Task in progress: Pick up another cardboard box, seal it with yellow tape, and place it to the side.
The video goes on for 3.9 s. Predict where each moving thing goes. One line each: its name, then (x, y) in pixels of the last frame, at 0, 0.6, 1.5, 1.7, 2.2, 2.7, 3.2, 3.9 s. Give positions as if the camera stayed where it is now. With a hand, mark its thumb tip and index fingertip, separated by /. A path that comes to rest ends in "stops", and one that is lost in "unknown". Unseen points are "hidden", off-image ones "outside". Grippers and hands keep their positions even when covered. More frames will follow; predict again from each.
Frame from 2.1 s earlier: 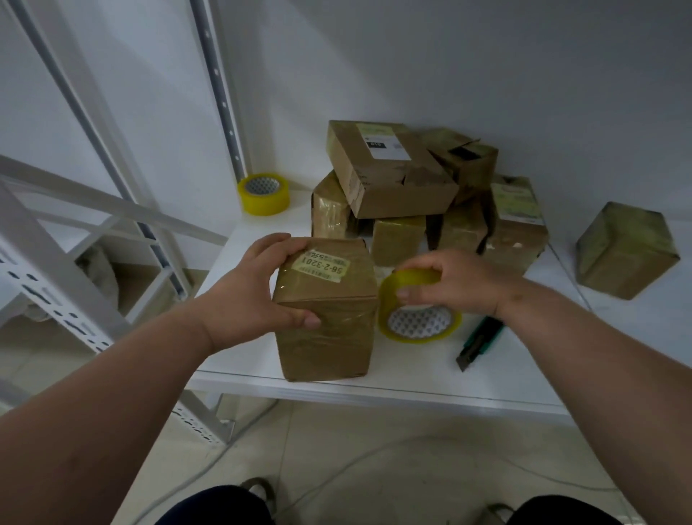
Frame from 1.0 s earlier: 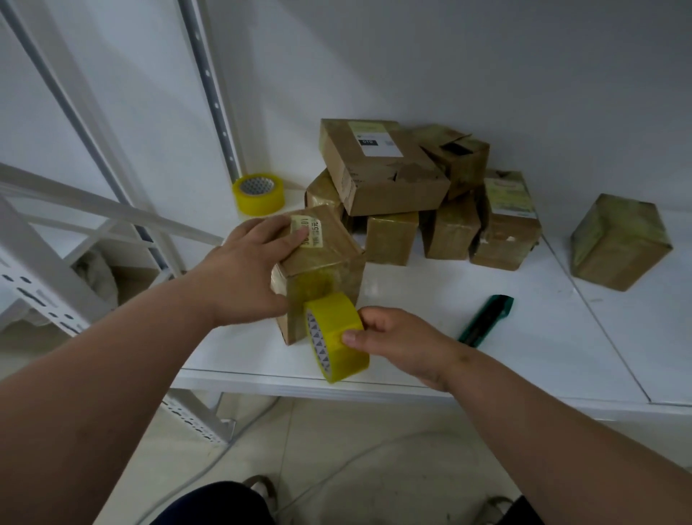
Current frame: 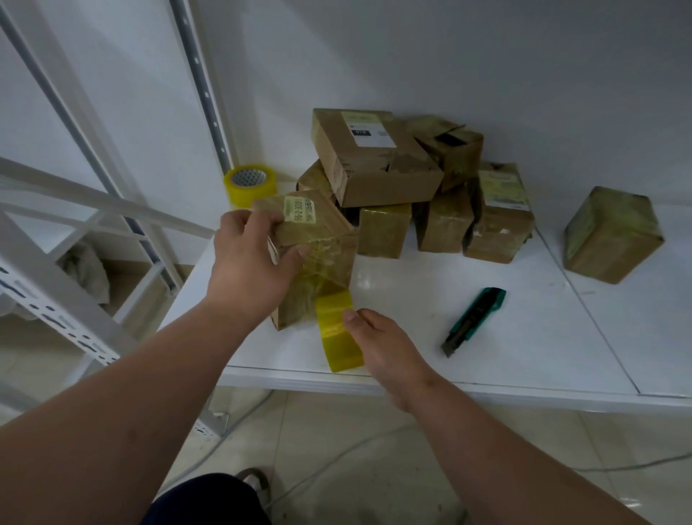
cardboard box with small numbered label: (310, 254) (303, 261) (290, 259) stops
yellow tape roll: (339, 331) (349, 326) (349, 326) (352, 335) (337, 360) (341, 357) (340, 352) (326, 351)
green and black utility knife: (474, 320) (477, 320) (389, 319) (387, 332) (371, 335) (370, 288) (350, 281) (381, 274)
left hand: (302, 248)/(280, 216) (299, 269)/(267, 216) (292, 306)/(293, 304) (321, 314)/(306, 303) (329, 339)/(320, 315) (323, 318)/(324, 315) (326, 316)/(325, 315) (309, 312)/(311, 313)
right hand: (344, 307)/(346, 340) (453, 335)/(455, 297) (353, 317)/(375, 298) (354, 331)/(370, 305) (345, 332)/(351, 312) (383, 292)/(360, 264) (383, 288)/(353, 270) (395, 270)/(368, 257)

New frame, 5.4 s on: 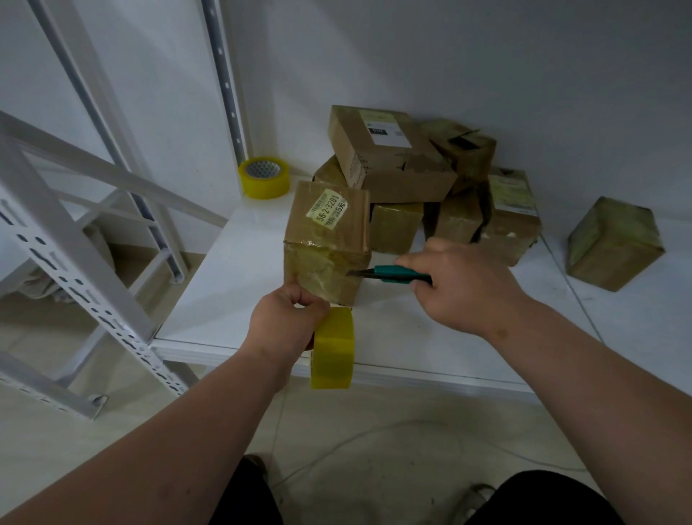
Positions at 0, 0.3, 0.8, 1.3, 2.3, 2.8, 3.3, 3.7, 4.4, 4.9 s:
cardboard box with small numbered label: (325, 240) (325, 240) (325, 240) (325, 240) (325, 240) (325, 240) (325, 240) (330, 236) (354, 235) (529, 243)
yellow tape roll: (332, 347) (335, 348) (334, 357) (342, 355) (275, 372) (316, 408) (314, 414) stops
green and black utility knife: (402, 275) (374, 268) (402, 275) (440, 311) (461, 328) stops
left hand: (325, 298)/(323, 305) (328, 299)/(325, 303) (338, 305)/(332, 313) (344, 306)/(343, 313) (304, 313)/(296, 319) (306, 353)/(307, 349) (306, 341)/(289, 334) (334, 239)/(328, 190) (334, 253)/(317, 184) (465, 290)/(488, 235)
right hand: (413, 277)/(390, 255) (381, 268)/(359, 244) (408, 278)/(395, 266) (448, 318)/(447, 302) (322, 300)/(321, 306) (331, 336)/(327, 331) (329, 319)/(335, 317) (331, 243)/(335, 202) (362, 233)/(366, 203) (548, 242)/(572, 218)

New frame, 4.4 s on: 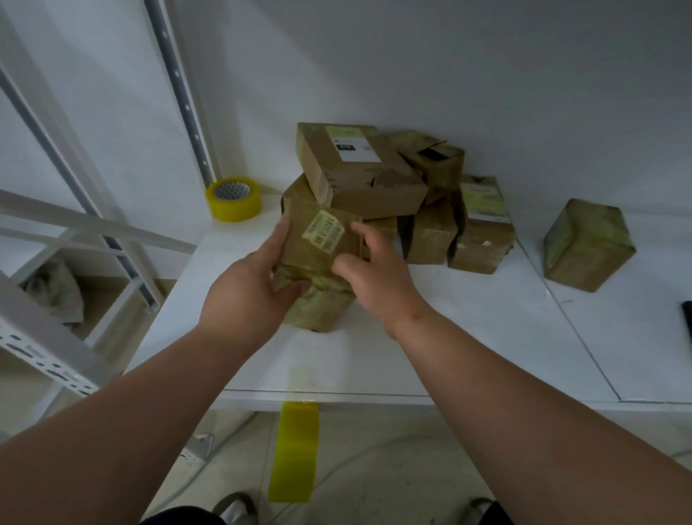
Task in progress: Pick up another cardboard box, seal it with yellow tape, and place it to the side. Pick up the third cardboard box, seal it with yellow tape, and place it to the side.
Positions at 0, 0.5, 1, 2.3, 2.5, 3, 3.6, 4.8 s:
cardboard box with small numbered label: (319, 263) (478, 259) (598, 291) (598, 253) stops
long cardboard box with large shipping label: (482, 224) (482, 224) (482, 224) (500, 225) (527, 215) (463, 275) (372, 347) (393, 354)
left hand: (303, 280)/(280, 210) (439, 312)/(458, 253) (496, 332)/(497, 284) (441, 288)/(435, 252) (436, 286)/(428, 253) (378, 250)/(345, 233) (307, 321)/(294, 296) (377, 375)/(353, 279)
right hand: (329, 259)/(332, 226) (519, 257)/(542, 228) (568, 320)/(653, 289) (484, 231)/(525, 225) (520, 229)/(561, 229) (487, 351)/(534, 288) (438, 403)/(429, 314) (457, 358)/(450, 324)

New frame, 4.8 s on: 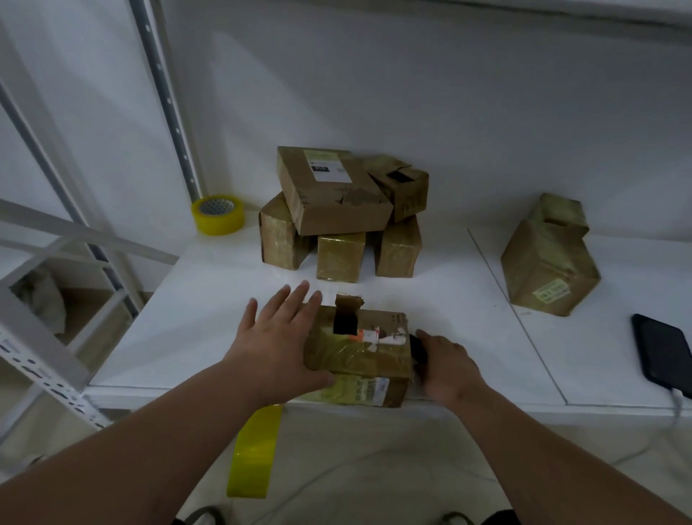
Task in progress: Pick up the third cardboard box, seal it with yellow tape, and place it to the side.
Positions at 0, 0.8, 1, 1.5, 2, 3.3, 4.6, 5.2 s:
yellow tape roll: (254, 451) (254, 451) (254, 451) (254, 451) (254, 451) (248, 449) (241, 457) (266, 487)
green and black utility knife: (417, 351) (446, 337) stops
long cardboard box with large shipping label: (351, 354) (340, 349) (340, 352) (337, 351) (337, 344) (348, 343) stops
left hand: (335, 373)/(316, 284) (346, 377)/(346, 306) (348, 375)/(346, 310) (339, 372)/(327, 298) (280, 315)/(268, 285) (243, 395)/(247, 416) (246, 401)/(252, 395) (244, 379)/(239, 374)
right hand: (418, 363)/(414, 331) (354, 341)/(348, 307) (352, 348)/(350, 309) (342, 362)/(350, 308) (346, 352)/(343, 314) (250, 428)/(244, 436) (242, 424)/(239, 416) (264, 442)/(272, 438)

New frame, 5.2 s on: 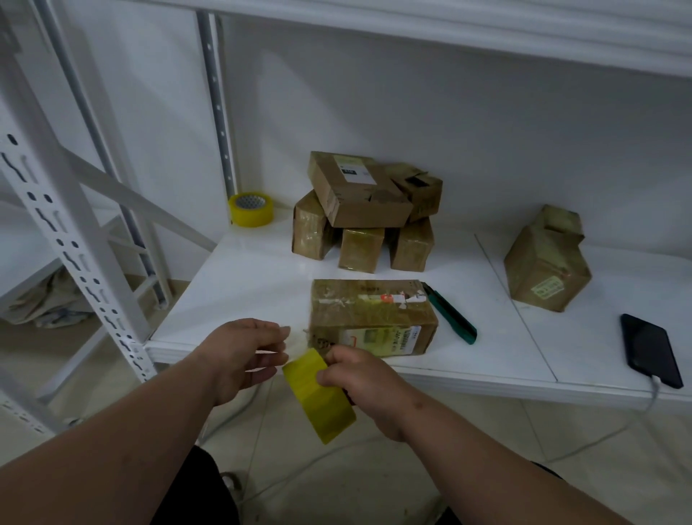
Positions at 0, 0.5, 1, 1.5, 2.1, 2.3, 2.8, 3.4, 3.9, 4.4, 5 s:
yellow tape roll: (320, 395) (365, 343) (416, 271) (444, 254) (472, 277) (469, 280) (462, 287) (465, 281) (465, 281) (465, 281) (465, 264)
left hand: (289, 334)/(284, 332) (303, 288)/(299, 296) (306, 233)/(308, 239) (291, 243)/(296, 254) (293, 279)/(302, 287) (295, 279)/(302, 290) (296, 286)/(302, 297) (297, 294)/(271, 279) (373, 311)/(352, 278) (331, 290)/(305, 277) (314, 297)/(322, 289)
right hand: (312, 373)/(314, 377) (361, 326)/(365, 330) (402, 256)/(415, 271) (442, 240)/(445, 248) (437, 256)/(461, 275) (434, 262)/(457, 277) (426, 271)/(446, 280) (403, 289)/(395, 257) (379, 338)/(389, 277) (399, 312)/(404, 271) (447, 272)/(451, 240)

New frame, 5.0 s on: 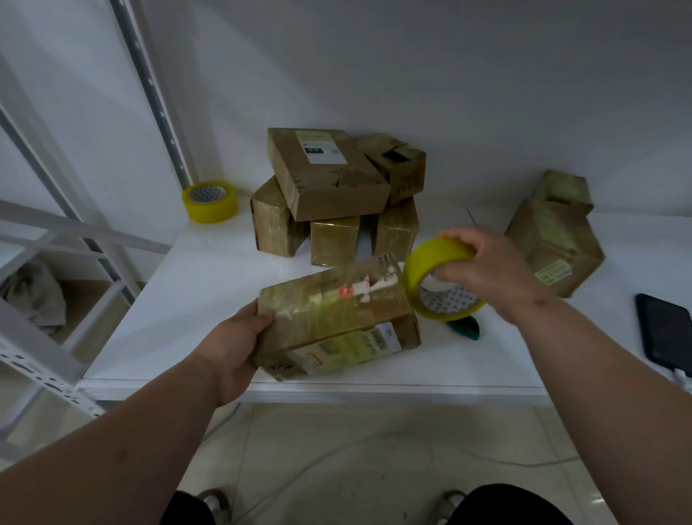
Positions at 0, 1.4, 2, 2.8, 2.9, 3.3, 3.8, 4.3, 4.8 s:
yellow tape roll: (444, 279) (358, 287) (287, 249) (288, 288) (306, 282) (374, 284) (379, 294) (372, 301) (377, 302)
long cardboard box with large shipping label: (337, 317) (280, 308) (272, 321) (259, 324) (262, 321) (274, 308) (278, 329) stops
left hand: (270, 313)/(283, 300) (273, 317)/(270, 216) (220, 330)/(237, 220) (215, 360)/(209, 228) (218, 357)/(212, 229) (225, 344)/(210, 232) (227, 377)/(219, 280) (230, 370)/(233, 288) (282, 361)/(278, 293)
right hand: (429, 274)/(432, 233) (372, 285)/(339, 234) (285, 235)/(292, 195) (307, 290)/(295, 252) (320, 287)/(310, 242) (376, 289)/(353, 234) (397, 277)/(340, 256) (391, 296)/(334, 272) (327, 358)/(289, 292)

